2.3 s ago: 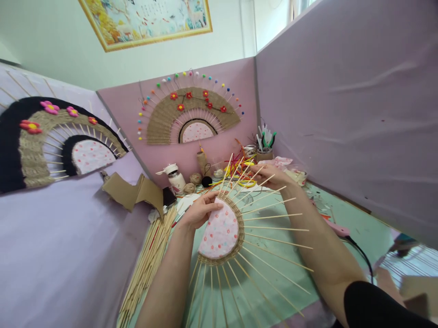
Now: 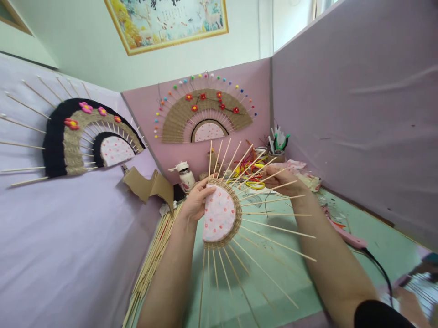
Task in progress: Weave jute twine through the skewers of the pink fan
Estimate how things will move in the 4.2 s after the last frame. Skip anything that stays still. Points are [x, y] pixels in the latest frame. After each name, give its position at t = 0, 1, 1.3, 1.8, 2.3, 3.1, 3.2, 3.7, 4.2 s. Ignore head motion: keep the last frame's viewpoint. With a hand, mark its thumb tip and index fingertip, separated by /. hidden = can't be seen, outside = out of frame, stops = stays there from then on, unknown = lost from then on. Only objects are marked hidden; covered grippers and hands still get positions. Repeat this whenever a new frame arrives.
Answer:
pink polka-dot fan with skewers: [223, 212] [227, 217] [224, 211] [230, 216] [231, 221] [228, 226] [228, 225] [222, 215] [226, 211]
strand of jute twine: [251, 178] [252, 175] [251, 178] [246, 191] [256, 194] [257, 176] [256, 176] [251, 173] [245, 186]
left hand: [217, 188]/[218, 174] [224, 194]/[225, 179] [218, 188]/[217, 174] [220, 191]/[217, 182] [222, 193]/[221, 186] [223, 196]/[221, 188] [223, 196]/[222, 188] [212, 187]/[213, 182] [212, 186]/[212, 179]
right hand: [262, 170]/[270, 175] [275, 156]/[276, 163] [264, 160]/[268, 168] [243, 190]/[245, 191] [251, 182]/[255, 186] [273, 161]/[276, 168] [276, 159]/[279, 167] [271, 160]/[272, 164] [242, 180]/[250, 182]

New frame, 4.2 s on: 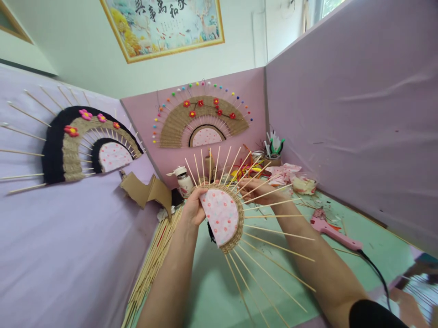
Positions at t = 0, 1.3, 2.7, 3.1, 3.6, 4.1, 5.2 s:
pink polka-dot fan with skewers: [224, 215] [240, 245] [218, 226] [214, 221] [211, 220] [213, 225] [206, 218]
strand of jute twine: [242, 190] [253, 211] [251, 201] [243, 209] [241, 213] [247, 202] [231, 224]
left hand: [209, 190]/[209, 183] [226, 226]/[237, 207] [210, 210]/[216, 196] [203, 207]/[205, 193] [198, 208]/[202, 191] [201, 212]/[208, 202] [193, 208]/[197, 195]
right hand: [239, 184]/[247, 186] [251, 212]/[254, 212] [267, 187]/[270, 191] [255, 215]/[259, 218] [255, 223]/[259, 227] [260, 192]/[263, 197] [238, 233]/[245, 237]

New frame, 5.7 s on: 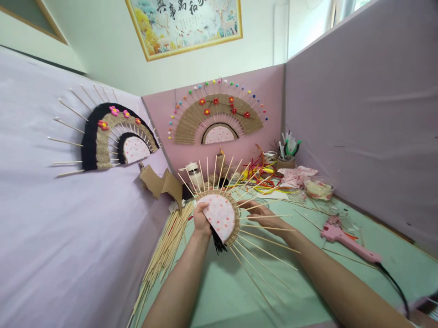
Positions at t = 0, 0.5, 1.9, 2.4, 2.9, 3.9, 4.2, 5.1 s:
pink polka-dot fan with skewers: [221, 213] [236, 215] [231, 211] [226, 211] [220, 209] [210, 204] stops
strand of jute twine: [242, 210] [255, 212] [252, 208] [248, 206] [247, 203] [246, 201] [239, 223] [252, 202]
left hand: [210, 204]/[214, 192] [225, 206]/[229, 203] [230, 209]/[235, 204] [224, 211]/[231, 201] [217, 209]/[223, 197] [209, 204]/[212, 194] [212, 204]/[219, 195] [212, 207]/[217, 195]
right hand: [247, 218]/[239, 206] [248, 206]/[247, 204] [250, 208]/[246, 203] [251, 209]/[248, 207] [256, 201]/[253, 205] [263, 199]/[260, 199] [250, 225]/[245, 229] [269, 198]/[267, 204]

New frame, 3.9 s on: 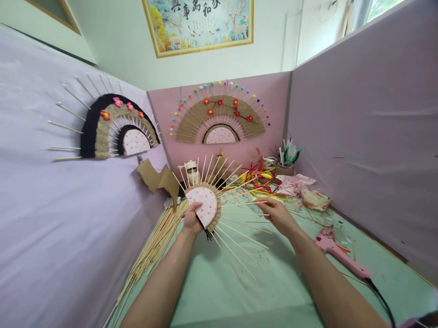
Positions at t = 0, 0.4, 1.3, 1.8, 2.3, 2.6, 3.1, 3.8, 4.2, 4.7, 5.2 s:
pink polka-dot fan with skewers: [205, 203] [208, 204] [208, 204] [204, 202] [205, 200] [210, 203] [213, 205] [202, 202] [204, 202] [201, 200] [195, 200]
strand of jute twine: [240, 203] [231, 224] [246, 205] [247, 201] [231, 225] [232, 230] [235, 232] [236, 222] [248, 215] [245, 213] [242, 212]
left hand: [203, 203]/[207, 194] [206, 204]/[214, 195] [206, 206]/[212, 195] [204, 203]/[209, 193] [203, 201]/[211, 193] [208, 204]/[218, 195] [211, 205]/[226, 198] [201, 202]/[211, 190] [203, 204]/[210, 192] [201, 202]/[202, 190] [195, 200]/[197, 188]
right hand: [257, 203]/[254, 202] [241, 227]/[236, 231] [263, 202]/[261, 208] [269, 199]/[268, 203] [238, 243]/[241, 250] [236, 257]/[238, 261] [240, 259]/[241, 263] [252, 227]/[251, 233] [267, 209]/[267, 216] [266, 212]/[266, 214] [267, 212]/[264, 212]

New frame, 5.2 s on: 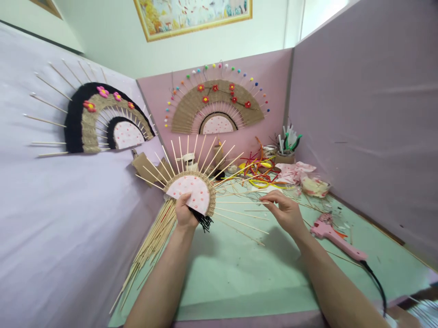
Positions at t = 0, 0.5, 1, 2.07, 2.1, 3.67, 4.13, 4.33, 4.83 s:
pink polka-dot fan with skewers: [192, 191] [201, 194] [208, 196] [210, 193] [210, 194] [211, 196] [211, 195] [209, 194] [198, 190]
strand of jute twine: [239, 202] [222, 230] [235, 225] [239, 211] [239, 211] [240, 214] [240, 214] [238, 210] [247, 194]
left hand: [191, 192]/[193, 180] [198, 194]/[204, 186] [206, 195]/[211, 189] [217, 198]/[211, 192] [217, 198]/[211, 192] [220, 200]/[221, 193] [222, 204]/[227, 191] [219, 202]/[225, 191] [208, 198]/[211, 187]
right hand: [264, 201]/[261, 201] [227, 241]/[224, 245] [231, 230]/[232, 206] [243, 213]/[235, 216] [243, 213]/[235, 216] [244, 218]/[234, 212] [244, 219]/[233, 212] [245, 217]/[234, 210] [270, 194]/[264, 198]

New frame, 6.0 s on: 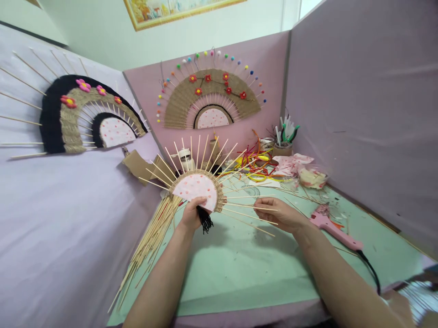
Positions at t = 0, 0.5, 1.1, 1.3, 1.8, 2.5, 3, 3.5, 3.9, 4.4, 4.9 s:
pink polka-dot fan with skewers: [196, 189] [194, 187] [188, 186] [187, 185] [188, 186] [190, 188] [192, 189] [195, 190] [192, 188] [199, 190] [191, 188]
strand of jute twine: [240, 206] [238, 205] [235, 200] [236, 196] [238, 198] [234, 195] [239, 196] [242, 193] [230, 207] [227, 223] [233, 203]
left hand: [207, 197]/[213, 184] [205, 196]/[204, 185] [201, 193]/[199, 186] [200, 192]/[197, 187] [200, 192]/[197, 190] [201, 192]/[200, 181] [203, 193]/[203, 181] [205, 194]/[206, 182] [203, 193]/[205, 181] [210, 195]/[218, 188] [203, 193]/[209, 182]
right hand: [255, 206]/[257, 210] [253, 208]/[255, 212] [254, 203]/[249, 200] [258, 201]/[253, 198] [269, 197]/[259, 200] [248, 194]/[258, 191] [263, 196]/[272, 177] [265, 196]/[264, 186] [239, 214]/[240, 218] [230, 233]/[230, 235] [249, 203]/[246, 198]

